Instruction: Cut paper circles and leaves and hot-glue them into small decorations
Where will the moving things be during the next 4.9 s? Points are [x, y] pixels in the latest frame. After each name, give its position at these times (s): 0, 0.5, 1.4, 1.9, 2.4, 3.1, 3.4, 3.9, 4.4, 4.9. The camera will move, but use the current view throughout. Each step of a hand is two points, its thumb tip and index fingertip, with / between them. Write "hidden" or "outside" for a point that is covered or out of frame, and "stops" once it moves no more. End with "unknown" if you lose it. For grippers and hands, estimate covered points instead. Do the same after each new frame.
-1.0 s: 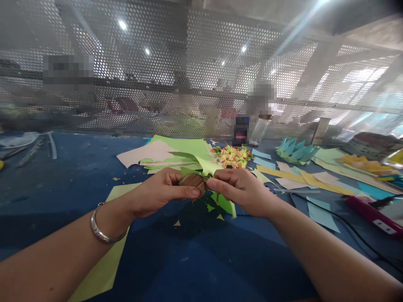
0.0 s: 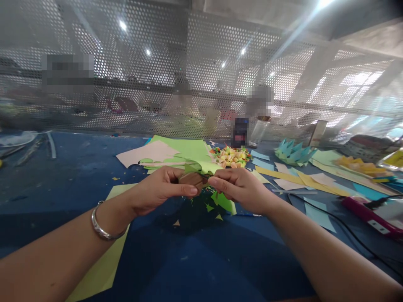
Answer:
large cardboard disc: [192, 181] [193, 181] [192, 187] [192, 189] [191, 191] [192, 193] [191, 190] [195, 194] [199, 179] [195, 180]
green paper sheet with cutouts: [207, 170] [209, 180] [213, 193] [214, 199] [214, 199] [209, 176] [218, 198] stops
small scissors: [207, 177] [209, 177] [208, 184] [207, 185] [207, 186] [204, 188] [207, 177] [208, 186] [215, 171] [207, 175]
left hand: [201, 191]/[195, 194] [200, 192]/[196, 194] [197, 201]/[192, 204] [195, 204]/[184, 207] [193, 206]/[184, 208] [193, 209]/[183, 212] [193, 209]/[205, 209] [198, 209]/[190, 212] [206, 182]/[209, 184] [204, 183]/[205, 187]
right hand: [208, 181]/[228, 192] [209, 183]/[228, 194] [207, 188]/[227, 199] [206, 191]/[224, 201] [204, 192]/[220, 203] [204, 193]/[214, 206] [205, 184]/[216, 195] [202, 202]/[210, 198] [206, 186]/[215, 185] [206, 183]/[215, 194]

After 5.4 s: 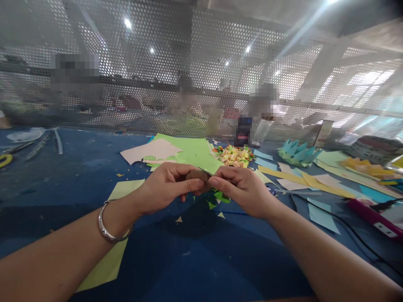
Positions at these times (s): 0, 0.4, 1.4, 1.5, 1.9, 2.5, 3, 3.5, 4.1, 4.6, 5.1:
large cardboard disc: [198, 179] [198, 182] [200, 215] [200, 215] [200, 215] [192, 203] [189, 202] stops
green paper sheet with cutouts: [220, 196] [220, 196] [179, 138] [174, 140] [174, 147] [180, 150] [180, 150] [184, 149] [186, 142] [226, 145] [229, 156]
small scissors: [209, 175] [216, 163] [227, 153] [226, 153] [220, 190] [217, 196] [217, 198] [216, 199] [215, 200] [217, 208] [217, 208]
left hand: [207, 183]/[208, 187] [208, 185]/[207, 188] [159, 147]/[156, 156] [154, 147]/[152, 156] [150, 147]/[142, 144] [190, 211]/[191, 206] [174, 168]/[174, 161] [177, 165]/[179, 161] [169, 134]/[171, 138] [221, 163]/[229, 160] [217, 158]/[214, 175]
right hand: [210, 179]/[221, 193] [215, 171]/[227, 182] [225, 161]/[234, 173] [223, 163]/[234, 174] [212, 197]/[226, 201] [215, 201]/[225, 203] [213, 203]/[224, 204] [214, 203]/[223, 204] [213, 204]/[224, 205] [230, 153]/[226, 166] [234, 152]/[244, 171]

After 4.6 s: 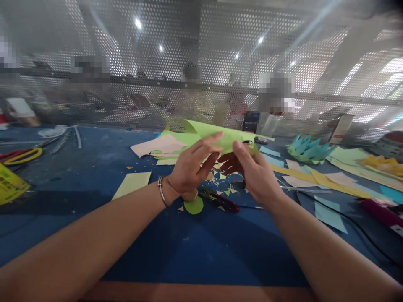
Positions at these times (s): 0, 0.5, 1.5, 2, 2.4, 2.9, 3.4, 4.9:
small cardboard disc: [208, 175] [208, 175] [208, 175] [207, 174] [206, 173] [205, 172] [216, 163] [207, 169]
green paper sheet with cutouts: [220, 138] [226, 149] [201, 133] [173, 143] stops
pale pink paper sheet: [157, 146] [157, 146] [157, 146] [157, 146] [152, 129] [149, 120] [208, 123] [218, 133]
left hand: [219, 157]/[227, 153] [217, 152]/[214, 169] [196, 133]/[195, 134] unknown
right hand: [228, 146]/[225, 160] [233, 146]/[243, 165] [212, 174]/[215, 177] [206, 177]/[204, 179] [211, 176]/[206, 176] [214, 175]/[207, 173] [220, 161]/[215, 159] [212, 174]/[210, 164]

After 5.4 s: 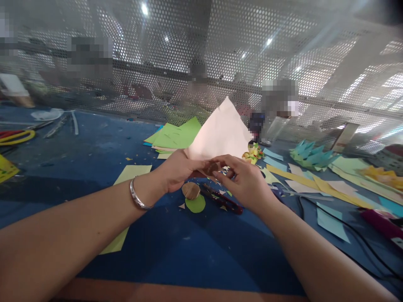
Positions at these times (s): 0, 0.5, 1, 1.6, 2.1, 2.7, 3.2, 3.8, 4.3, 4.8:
small cardboard disc: [211, 168] [211, 168] [211, 168] [213, 163] [214, 167] [215, 167] [215, 166] [215, 166] [201, 149] [201, 148]
small scissors: [221, 200] [221, 200] [221, 200] [221, 200] [221, 200] [221, 200] [221, 200] [221, 200] [214, 194] [217, 179]
pale pink paper sheet: [222, 134] [221, 136] [221, 134] [224, 118] [227, 123] [228, 129] [231, 120] [231, 118] [204, 97] [198, 105]
left hand: [219, 165]/[218, 159] [219, 167]/[220, 159] [221, 167]/[221, 157] [217, 160]/[214, 151] [220, 162]/[218, 154] [221, 164]/[218, 156] [221, 164]/[216, 158] [221, 164]/[216, 158] [204, 147]/[198, 144] [205, 146]/[200, 144]
right hand: [217, 173]/[212, 163] [217, 174]/[210, 164] [217, 174]/[211, 164] [224, 160]/[222, 162] [220, 161]/[222, 166] [220, 162]/[225, 168] [222, 160]/[223, 170] [222, 161]/[224, 170] [218, 199]/[224, 197] [223, 185]/[226, 190]

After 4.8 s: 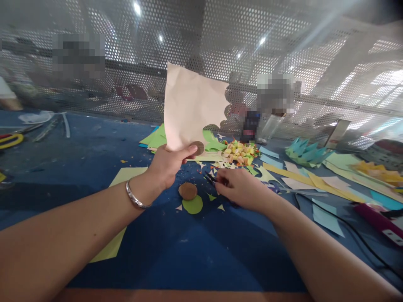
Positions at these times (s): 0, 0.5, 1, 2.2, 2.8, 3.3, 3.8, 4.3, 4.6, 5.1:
small cardboard disc: [196, 148] [201, 150] [204, 152] [211, 152] [211, 152] [211, 151] [211, 151] [210, 151] stops
small scissors: [213, 180] [217, 158] [220, 155] [222, 151] [222, 150] [222, 149] [222, 150] [222, 151] [222, 151] [222, 154]
pale pink paper sheet: [192, 105] [195, 105] [200, 105] [197, 105] [198, 101] [201, 94] [200, 92] [209, 97] [213, 96] [229, 105]
left hand: [201, 147]/[196, 144] [204, 148]/[198, 142] [208, 150]/[204, 142] [214, 150]/[208, 143] [214, 149]/[208, 145] [213, 150]/[208, 144] [213, 149]/[208, 142] [212, 147]/[205, 131] [213, 148]/[204, 126] [214, 150]/[208, 123]
right hand: [220, 185]/[223, 190] [216, 160]/[220, 165] [218, 154]/[218, 167] [222, 151]/[225, 172] [222, 150]/[226, 171] [223, 150]/[226, 172] [223, 150]/[228, 173] [222, 153]/[229, 174] stops

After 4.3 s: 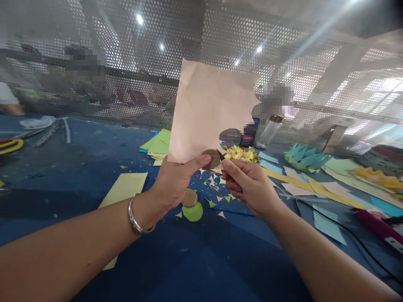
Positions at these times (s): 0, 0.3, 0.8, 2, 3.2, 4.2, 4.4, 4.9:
small cardboard disc: [211, 159] [211, 160] [208, 160] [208, 168] [199, 159] [201, 161] [205, 165] [207, 167]
small scissors: [223, 159] [222, 159] [222, 162] [219, 170] [216, 166] stops
pale pink paper sheet: [210, 106] [214, 105] [229, 114] [250, 135] [249, 159] [238, 148] [244, 151] [237, 149]
left hand: [213, 155]/[206, 138] [214, 156]/[205, 133] [215, 157]/[209, 131] [214, 170]/[216, 156] [206, 161]/[199, 142] [209, 161]/[200, 144] [213, 164]/[203, 146] [216, 165]/[207, 154]
right hand: [223, 161]/[230, 181] [222, 161]/[230, 180] [221, 162]/[230, 181] [217, 169]/[229, 186] [216, 165]/[221, 184] [216, 164]/[222, 183] stops

